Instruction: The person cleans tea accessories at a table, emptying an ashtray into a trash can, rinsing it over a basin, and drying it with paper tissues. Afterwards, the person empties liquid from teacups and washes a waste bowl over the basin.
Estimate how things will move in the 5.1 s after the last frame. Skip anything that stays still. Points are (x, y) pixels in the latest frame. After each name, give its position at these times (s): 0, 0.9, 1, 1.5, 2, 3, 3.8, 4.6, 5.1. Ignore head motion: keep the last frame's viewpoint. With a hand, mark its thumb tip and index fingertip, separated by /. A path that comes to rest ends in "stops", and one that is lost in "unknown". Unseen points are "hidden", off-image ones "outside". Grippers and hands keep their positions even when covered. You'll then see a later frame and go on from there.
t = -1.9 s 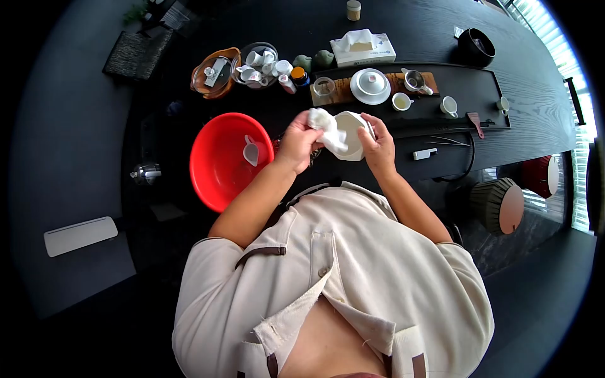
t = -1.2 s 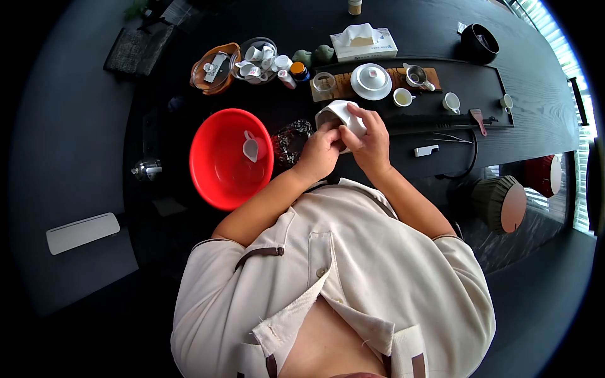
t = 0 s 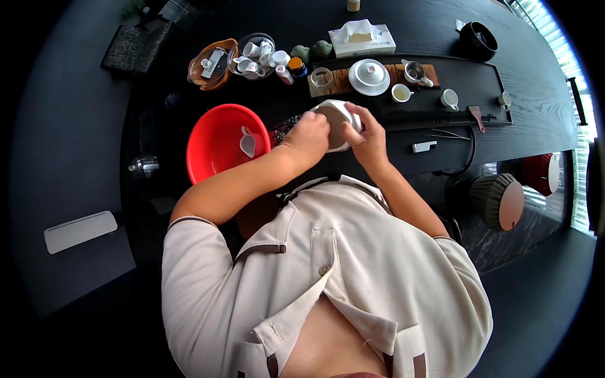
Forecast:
white faceted ceramic ashtray: (337, 125) (350, 124) (350, 119) (355, 125) (350, 125) (379, 120) (360, 125) (349, 144) (356, 145)
crumpled white tissue: hidden (327, 119) (329, 121) (333, 117) hidden hidden hidden (371, 117) (383, 196)
left hand: (316, 142)/(318, 136) (332, 123)/(335, 112) (338, 128)/(341, 115) (331, 121)/(342, 117) (346, 123)/(354, 117) (365, 129)/(370, 124) (359, 116)/(355, 113) (336, 129)/(356, 125) (374, 137)/(388, 148)
right hand: (342, 126)/(347, 108) (348, 136)/(360, 113) (344, 139)/(356, 114) (352, 144)/(360, 121) (351, 149)/(354, 124) (391, 112)/(391, 98) (363, 150)/(359, 153) (376, 118)/(372, 114) (389, 194)/(385, 193)

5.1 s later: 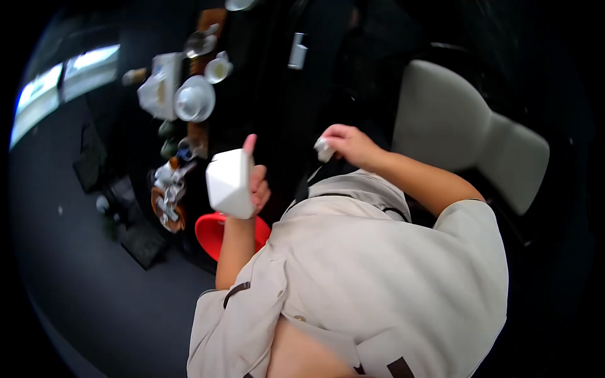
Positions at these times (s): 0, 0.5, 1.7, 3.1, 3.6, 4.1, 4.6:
white faceted ceramic ashtray: (231, 182) (234, 158) (161, 2) (173, 10) stops
small flat white paper: outside outside outside (128, 0) (360, 44) (317, 75) hidden
left hand: (221, 167)/(252, 138) (228, 152)/(252, 128) (161, 141)/(145, 141) (160, 155)/(160, 152) (295, 128)/(292, 117) (306, 138)/(294, 125) (309, 131)/(296, 119)
right hand: (326, 140)/(322, 143) (339, 96)/(339, 101) outside outside (386, 22)/(382, 37) (316, 86)/(316, 85) (404, 134)/(402, 130)

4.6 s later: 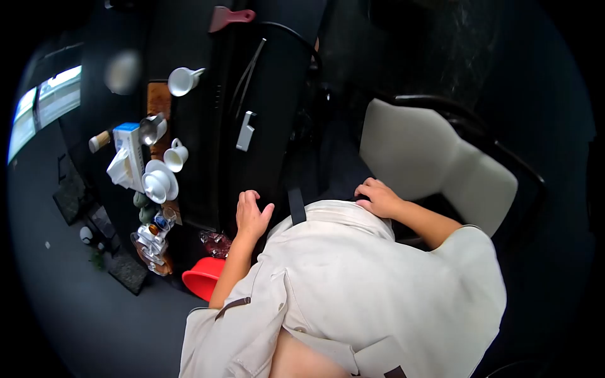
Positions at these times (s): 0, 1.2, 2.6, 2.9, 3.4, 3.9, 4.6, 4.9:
white tissue sheet: hidden hidden hidden hidden hidden hidden (84, 279) (115, 295)
left hand: (270, 206)/(256, 196) (260, 204)/(259, 203) (257, 204)/(256, 201) (256, 204)/(256, 201) (251, 206)/(249, 202) (119, 183)/(101, 190) (63, 272)/(67, 267) (111, 331)/(101, 296)
right hand: (359, 203)/(359, 196) (340, 184)/(342, 173) (347, 187)/(349, 176) (349, 190)/(352, 181) (373, 138)/(387, 133) (150, 118)/(150, 118) (94, 280)/(45, 221) (81, 256)/(85, 257)

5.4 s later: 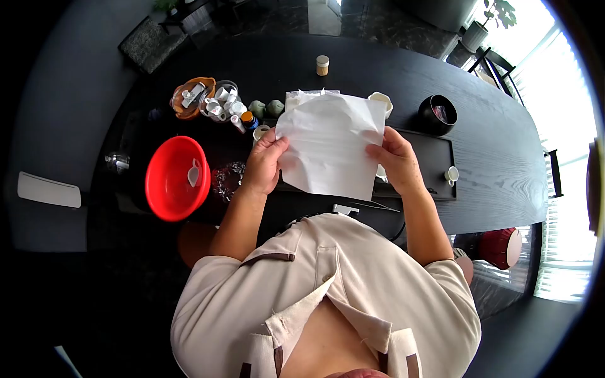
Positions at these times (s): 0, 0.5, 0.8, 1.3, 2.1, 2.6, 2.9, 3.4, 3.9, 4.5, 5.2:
white tissue sheet: (331, 144) (355, 161) (368, 140) (338, 152) (322, 172) (332, 179) (333, 185) (336, 181) (338, 181) (332, 171) (336, 174)
left hand: (284, 142)/(292, 133) (264, 134)/(278, 122) (346, 137)/(363, 116) (325, 143)/(335, 138) (297, 154)/(313, 150) (315, 168)/(319, 161) (312, 170)/(314, 167) (307, 150)/(320, 158) (320, 153)/(323, 158) (310, 146)/(320, 143) (315, 155)/(320, 153)
right hand: (368, 145)/(364, 134) (397, 146)/(394, 151) (388, 125)/(389, 132) (375, 138)/(340, 141) (348, 168)/(332, 159) (346, 176)/(340, 166) (349, 176)/(346, 178) (359, 170)/(350, 171) (358, 169)/(351, 166) (339, 165)/(337, 156) (345, 167)/(342, 159)

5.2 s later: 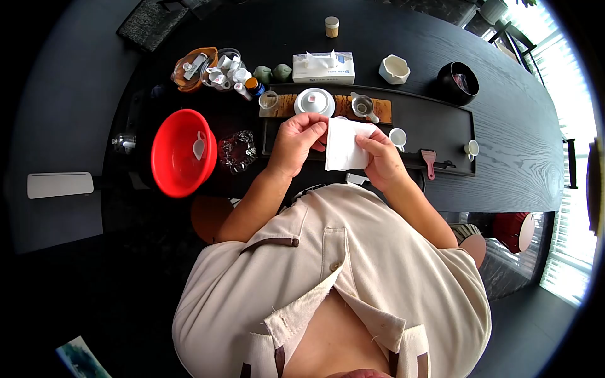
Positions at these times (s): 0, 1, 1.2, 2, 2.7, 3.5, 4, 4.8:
white tissue sheet: (347, 145) (350, 146) (349, 146) (345, 140) (349, 142) (346, 136) (338, 126) (355, 126)
left hand: (322, 123)/(328, 120) (328, 124)/(340, 119) (330, 127)/(339, 118) (325, 117)/(335, 119) (324, 110)/(335, 119) (330, 113)/(328, 114) (329, 105)/(326, 102) (349, 105)/(345, 105)
right hand: (357, 137)/(353, 128) (359, 138)/(359, 130) (359, 138)/(358, 130) (360, 126)/(357, 126) (363, 123)/(361, 124) (356, 122)/(356, 118) (347, 117)/(349, 113) (372, 117)/(375, 113)

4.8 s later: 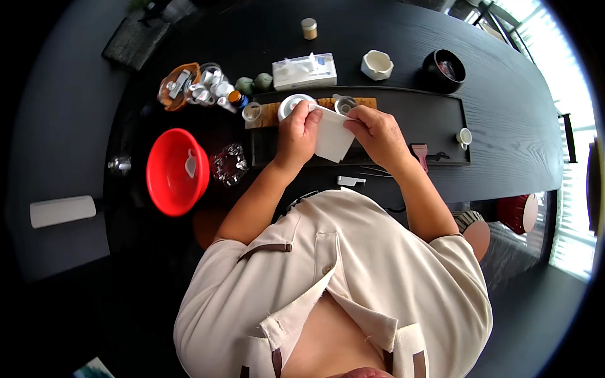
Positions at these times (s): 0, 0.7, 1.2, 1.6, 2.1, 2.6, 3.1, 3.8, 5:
white tissue sheet: (333, 134) (383, 66) (384, 55) (378, 56) (375, 59) (375, 59) (374, 59) (387, 57) hidden
black waste bowl: (443, 71) (443, 71) (443, 71) (443, 71) (443, 71) (443, 71) (443, 71) (443, 71) (397, 103)
left hand: (325, 113)/(321, 113) (372, 57)/(368, 61) (372, 56)/(369, 56) (371, 56)/(368, 55) (368, 53)/(368, 51) (370, 58)/(365, 60) (336, 60)/(333, 49) (305, 73)/(292, 52) (284, 236)/(280, 232)
right hand: (349, 123)/(352, 118) (404, 60)/(406, 56) (383, 62)/(383, 58) (378, 64)/(377, 63) (380, 68)/(380, 68) (377, 65)/(378, 65) (378, 67)/(372, 64) (428, 97)/(434, 88) (411, 144)/(415, 133)

